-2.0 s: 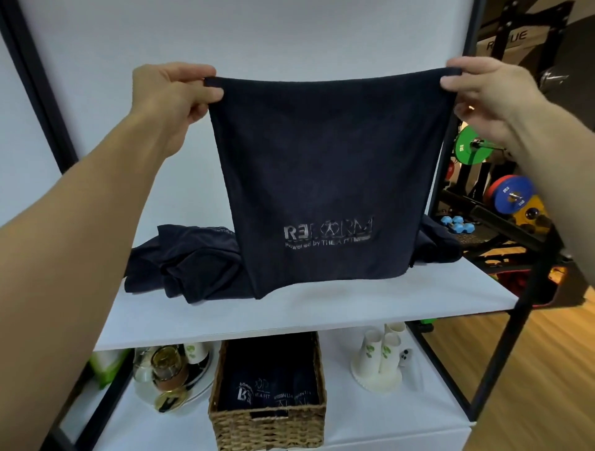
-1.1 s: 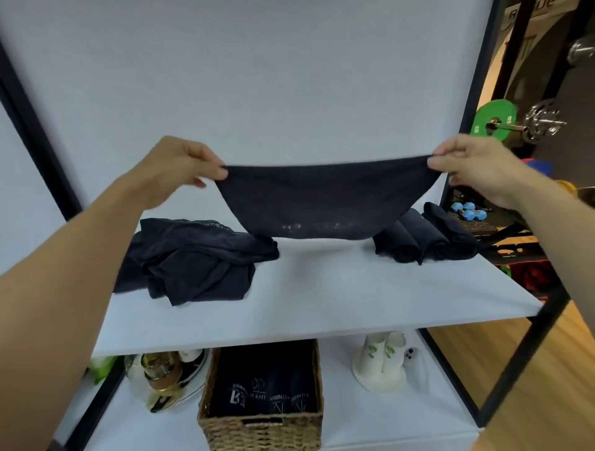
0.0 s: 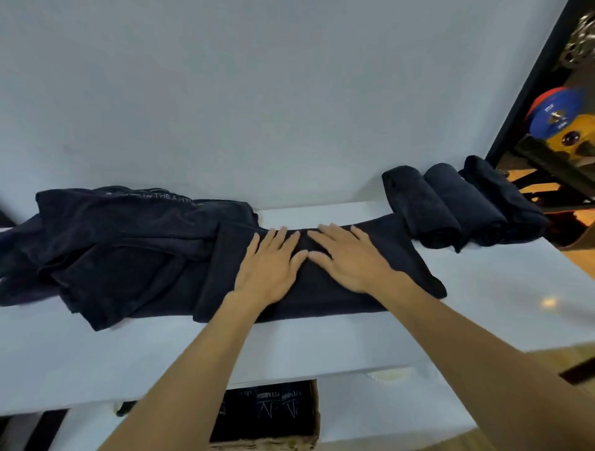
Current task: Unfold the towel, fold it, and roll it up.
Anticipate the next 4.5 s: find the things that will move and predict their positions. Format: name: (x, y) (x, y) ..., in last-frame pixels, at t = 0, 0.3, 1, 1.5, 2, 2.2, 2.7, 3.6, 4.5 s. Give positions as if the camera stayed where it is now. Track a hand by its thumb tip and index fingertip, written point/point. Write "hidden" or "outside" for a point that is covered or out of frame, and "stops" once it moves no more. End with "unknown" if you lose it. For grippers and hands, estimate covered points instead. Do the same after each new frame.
navy towel with logo: (318, 274) (316, 272) (346, 300) (345, 305) (331, 306) (333, 314) (324, 310) (322, 287) (317, 260)
left hand: (305, 251)/(295, 230) (290, 329)/(289, 273) (274, 252)/(289, 240) (326, 385)/(344, 381) (294, 364)/(324, 352) (298, 363)/(309, 379) (292, 324)/(280, 313) (290, 304)/(294, 294) (292, 274)/(273, 285)
right hand: (311, 251)/(310, 231) (350, 236)/(358, 226) (401, 335)/(417, 295) (401, 352)/(417, 334) (416, 367)/(382, 346) (418, 361)/(388, 337) (371, 346)/(366, 326) (359, 314)/(357, 301) (338, 278)/(333, 261)

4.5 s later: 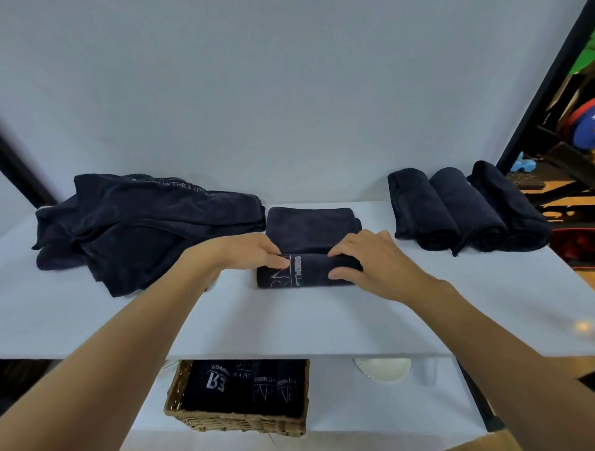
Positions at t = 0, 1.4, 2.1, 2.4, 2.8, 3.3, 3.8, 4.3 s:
navy towel with logo: (311, 251) (309, 225) (304, 217) (308, 207) (306, 199) (365, 209) (389, 208) (390, 209)
left hand: (287, 263)/(270, 272) (302, 231)/(295, 231) (300, 217)/(296, 217) (301, 214)/(294, 200) (295, 192)/(287, 181) (354, 200)/(362, 192) (382, 200)/(384, 192) (255, 199)/(249, 190)
right hand: (329, 269)/(327, 253) (307, 239)/(309, 219) (304, 225)/(306, 207) (305, 204)/(306, 202) (307, 209)/(311, 191) (363, 195)/(372, 201) (393, 188)/(395, 184) (271, 207)/(270, 198)

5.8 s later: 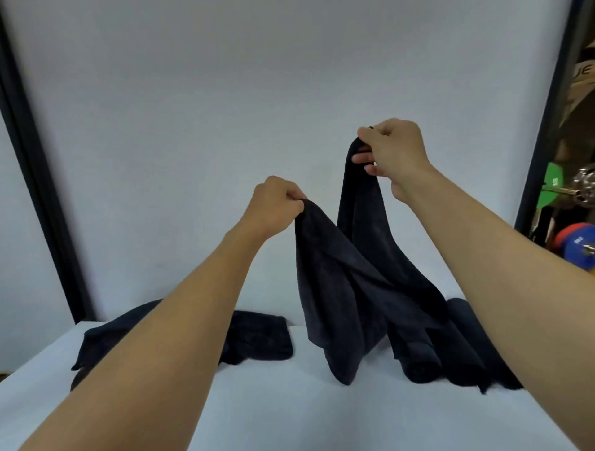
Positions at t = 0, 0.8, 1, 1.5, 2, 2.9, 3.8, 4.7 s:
navy towel with logo: (358, 274) (282, 278) (285, 273) (305, 257) (311, 219) (345, 195) (272, 50) outside
left hand: (293, 205)/(307, 205) (275, 164)/(269, 170) (284, 163)/(280, 170) (220, 226)/(215, 229) (222, 144)/(228, 139) outside outside (198, 385)/(196, 395)
right hand: (365, 130)/(368, 136) (332, 189)/(328, 195) (273, 201)/(291, 204) (345, 151)/(340, 165) (385, 131)/(386, 139) outside outside (388, 389)/(396, 408)

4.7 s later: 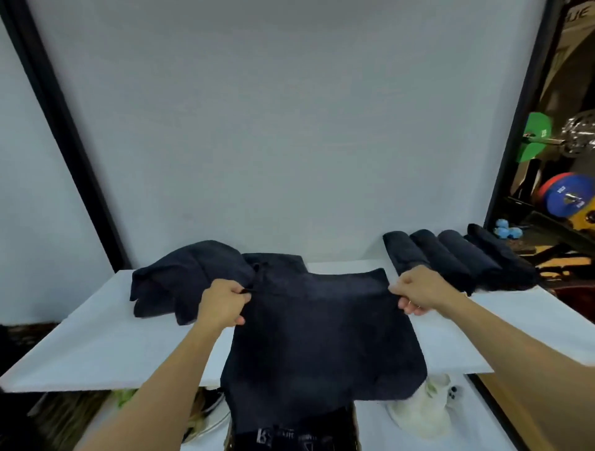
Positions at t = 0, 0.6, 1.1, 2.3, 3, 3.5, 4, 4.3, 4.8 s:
navy towel with logo: (324, 342) (325, 331) (327, 332) (333, 227) (320, 307) (329, 301) (324, 308) (324, 310) (343, 305)
left hand: (245, 296)/(244, 303) (269, 255)/(270, 258) (273, 264)/(273, 260) (240, 143)/(240, 145) (224, 312)/(221, 315) (259, 262)/(258, 261) (318, 279)/(311, 266) (280, 290)/(273, 273) (262, 316)/(269, 312)
right hand: (395, 289)/(402, 300) (379, 259)/(382, 266) (371, 269)/(378, 267) (405, 123)/(405, 123) (426, 288)/(427, 291) (394, 258)/(397, 262) (329, 289)/(329, 275) (357, 281)/(365, 279) (376, 270)/(395, 273)

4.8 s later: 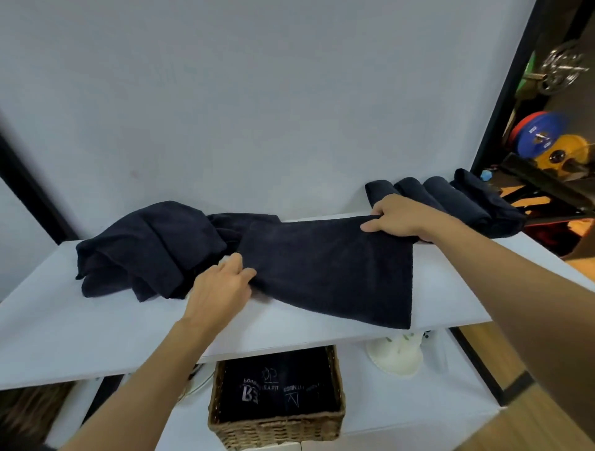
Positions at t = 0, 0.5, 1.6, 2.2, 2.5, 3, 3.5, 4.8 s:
navy towel with logo: (325, 268) (342, 254) (339, 289) (335, 280) (334, 279) (332, 277) (329, 268) (330, 248)
left hand: (236, 286)/(244, 280) (281, 216)/(282, 202) (306, 342)/(314, 331) (304, 295)/(296, 294) (300, 300)/(294, 298) (320, 326)/(305, 310) (298, 281)/(304, 287) (321, 270)/(300, 262)
right hand: (362, 227)/(382, 230) (398, 260)/(397, 262) (392, 336)/(380, 328) (375, 305)/(402, 319) (373, 331)/(367, 316) (365, 306)/(366, 310) (363, 281)/(351, 282) (341, 256)/(344, 261)

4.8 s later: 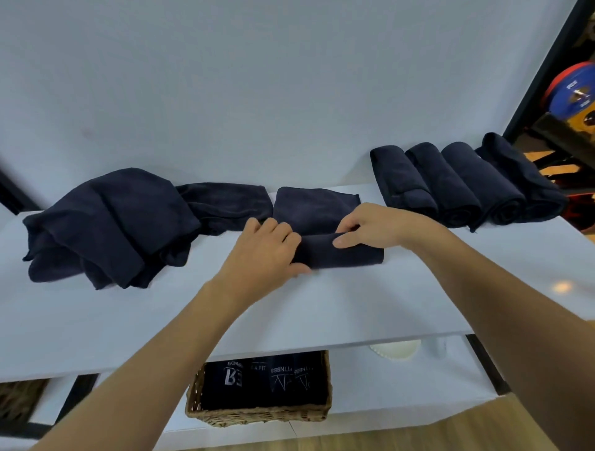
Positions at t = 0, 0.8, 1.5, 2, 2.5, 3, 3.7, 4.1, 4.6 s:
navy towel with logo: (321, 232) (318, 216) (319, 204) (316, 194) (317, 177) (318, 183) (318, 204) (331, 200) (364, 192)
left hand: (307, 260)/(285, 246) (312, 222)/(305, 208) (312, 209)/(307, 187) (317, 188)/(312, 177) (302, 179)/(300, 165) (300, 183)/(303, 170) (302, 201)/(301, 185) (305, 192)/(309, 188) (350, 195)/(355, 172)
right hand: (333, 242)/(337, 248) (321, 220)/(321, 216) (318, 195)/(327, 198) (319, 205)/(323, 184) (331, 193)/(331, 157) (346, 193)/(339, 163) (321, 211)/(334, 184) (330, 192)/(344, 176) (361, 170)/(362, 160)

